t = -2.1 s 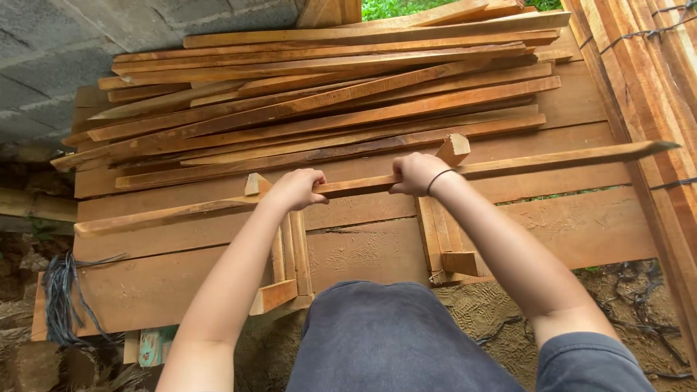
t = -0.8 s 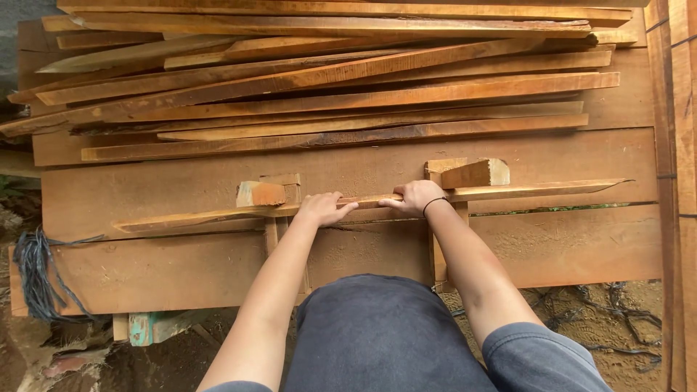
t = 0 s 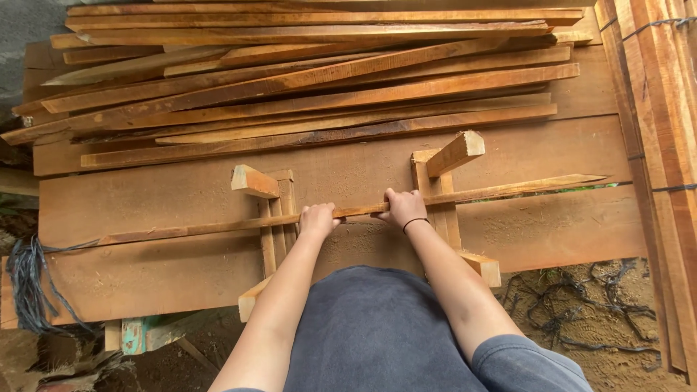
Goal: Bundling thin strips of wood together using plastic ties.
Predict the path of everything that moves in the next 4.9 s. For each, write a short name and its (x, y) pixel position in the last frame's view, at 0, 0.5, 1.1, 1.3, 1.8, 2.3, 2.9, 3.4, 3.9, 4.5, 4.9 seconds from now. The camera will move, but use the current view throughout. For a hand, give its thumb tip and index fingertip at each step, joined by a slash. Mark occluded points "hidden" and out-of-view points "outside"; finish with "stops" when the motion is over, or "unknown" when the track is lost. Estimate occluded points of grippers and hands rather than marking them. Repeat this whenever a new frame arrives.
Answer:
thin pointed wood strip: (359, 211) (358, 220) (361, 237) (362, 243) (361, 250) (362, 261) stops
thin orange wood strip: (281, 83) (281, 83) (281, 83) (281, 83) (281, 83) (281, 83) (281, 83) (281, 83) (315, 93) (336, 107) (380, 113)
left hand: (338, 223)/(331, 215) (343, 219)/(334, 219) (336, 251)/(335, 239) (333, 255)/(335, 243) (349, 258)/(338, 247) (343, 274)/(335, 262) (352, 272)/(336, 269) (356, 224)/(345, 227) (301, 103)/(293, 79) (305, 113)/(304, 101) (356, 131)/(360, 113)
right hand: (380, 217)/(390, 202) (371, 218)/(383, 212) (382, 244)/(388, 231) (384, 248)/(385, 234) (369, 256)/(381, 239) (381, 270)/(386, 252) (368, 274)/(384, 262) (360, 216)/(370, 214) (365, 93)/(374, 60) (370, 103)/(378, 85) (371, 142)/(381, 126)

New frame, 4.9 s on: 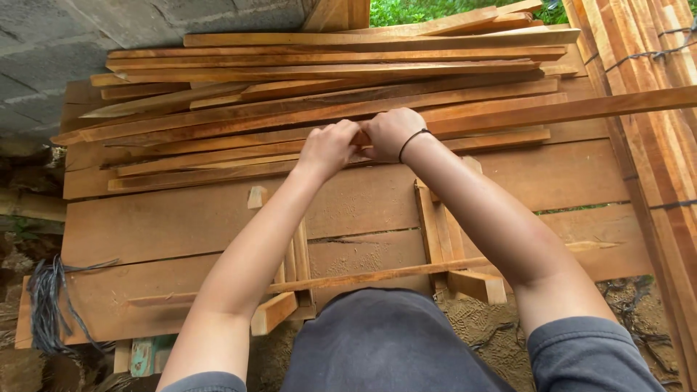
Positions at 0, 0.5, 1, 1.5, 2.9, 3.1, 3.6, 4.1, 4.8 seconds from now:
thin orange wood strip: (376, 132) (370, 181) (366, 197) (359, 210) (353, 240) (355, 243) (352, 260) (353, 259) (350, 270)
left hand: (352, 147)/(356, 130) (330, 197)/(324, 183) (338, 210)/(336, 204) (342, 219)/(343, 211) (337, 240)/(328, 237) (338, 245)/(330, 238) (335, 259)/(326, 252) (332, 257)/(320, 254) (331, 262)/(318, 272)
right hand: (366, 156)/(375, 141) (405, 199)/(412, 183) (389, 206)/(394, 196) (384, 216)/(382, 206) (369, 238)/(378, 234) (371, 244)/(379, 234) (378, 251)/(390, 251) (377, 252)/(388, 248) (382, 260)/(394, 259)

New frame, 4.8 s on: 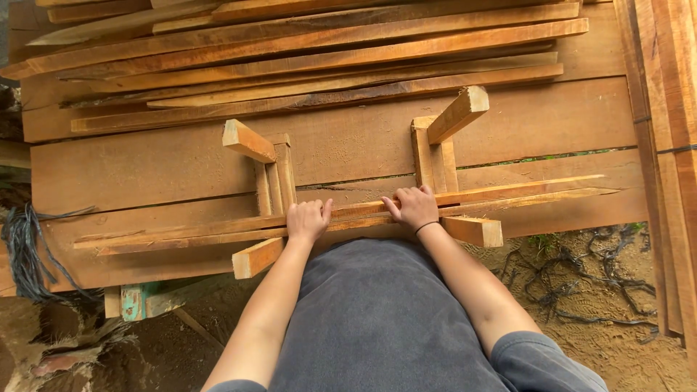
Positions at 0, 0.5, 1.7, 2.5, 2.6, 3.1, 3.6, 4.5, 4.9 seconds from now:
thin orange wood strip: (348, 58) (348, 58) (348, 58) (348, 58) (348, 58) (348, 58) (350, 71) (363, 119) (360, 141)
left hand: (331, 203)/(318, 214) (330, 219)/(325, 210) (337, 212)/(323, 212) (327, 198)/(317, 205) (331, 197)/(322, 204) (322, 85)/(314, 72) (305, 83)/(297, 69) (323, 142)/(321, 133) (327, 156)/(329, 146)
right hand: (384, 199)/(397, 199) (389, 206)/(397, 202) (388, 205)/(400, 202) (386, 199)/(396, 196) (383, 190)/(390, 185) (359, 81)/(370, 58) (366, 70)/(365, 63) (396, 124)/(401, 108) (386, 148)/(388, 137)

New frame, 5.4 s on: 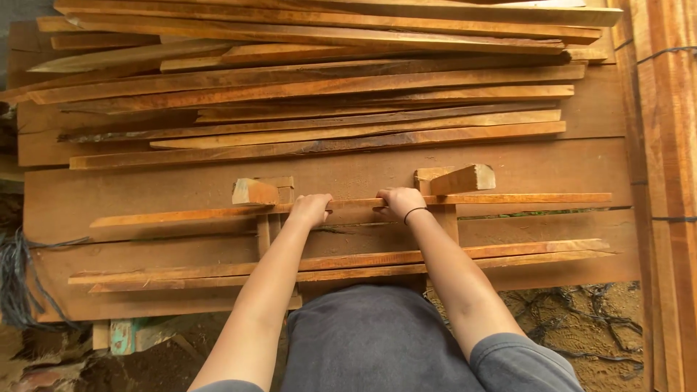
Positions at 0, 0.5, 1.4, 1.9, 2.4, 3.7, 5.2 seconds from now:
thin orange wood strip: (355, 204) (359, 208) (357, 236) (356, 245) (357, 246) (356, 255) (364, 247)
left hand: (325, 214)/(327, 205) (337, 209)/(330, 204) (341, 243)/(322, 232) (333, 245)/(321, 240) (334, 238)/(318, 248) (329, 255)/(323, 252) (321, 55)/(305, 27)
right hand: (380, 211)/(382, 200) (367, 214)/(381, 202) (366, 242)/(379, 225) (370, 250)/(380, 238) (371, 250)/(383, 241) (370, 262)/(379, 249) (373, 53)/(387, 28)

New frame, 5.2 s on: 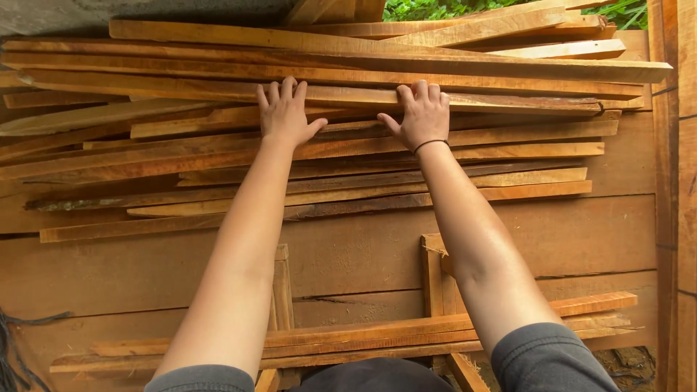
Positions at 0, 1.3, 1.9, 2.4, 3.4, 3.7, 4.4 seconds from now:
thin pale wood strip: (327, 97) outside (367, 306) (360, 305) (357, 366) (351, 366) (359, 370)
left hand: (322, 121)/(302, 86) (351, 379)/(344, 351) (344, 290)/(345, 272) (349, 293)/(335, 277) (347, 333)/(326, 317) (338, 330)/(319, 317) (334, 329)/(318, 313)
right hand: (384, 117)/(403, 90) (387, 379)/(408, 343) (378, 282)/(384, 268) (375, 291)/(385, 275) (370, 330)/(383, 317) (374, 332)/(387, 318) (377, 338)/(390, 317)

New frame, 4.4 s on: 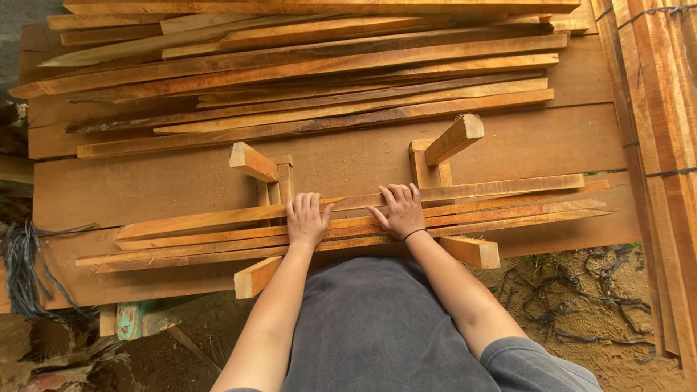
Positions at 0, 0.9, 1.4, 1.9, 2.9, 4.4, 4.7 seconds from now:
thin pale wood strip: (353, 203) (352, 227) (345, 237) (334, 247) (344, 223) (351, 62) (351, 62)
left hand: (333, 205)/(318, 198) (332, 221)/(318, 211) (330, 225)/(312, 208) (332, 232)/(311, 208) (329, 251)/(312, 203) (313, 22)/outside (311, 18)/outside
right hand: (371, 208)/(382, 189) (372, 220)/(381, 203) (371, 226)/(383, 199) (366, 225)/(383, 195) (369, 242)/(385, 192) (352, 26)/outside (363, 29)/outside

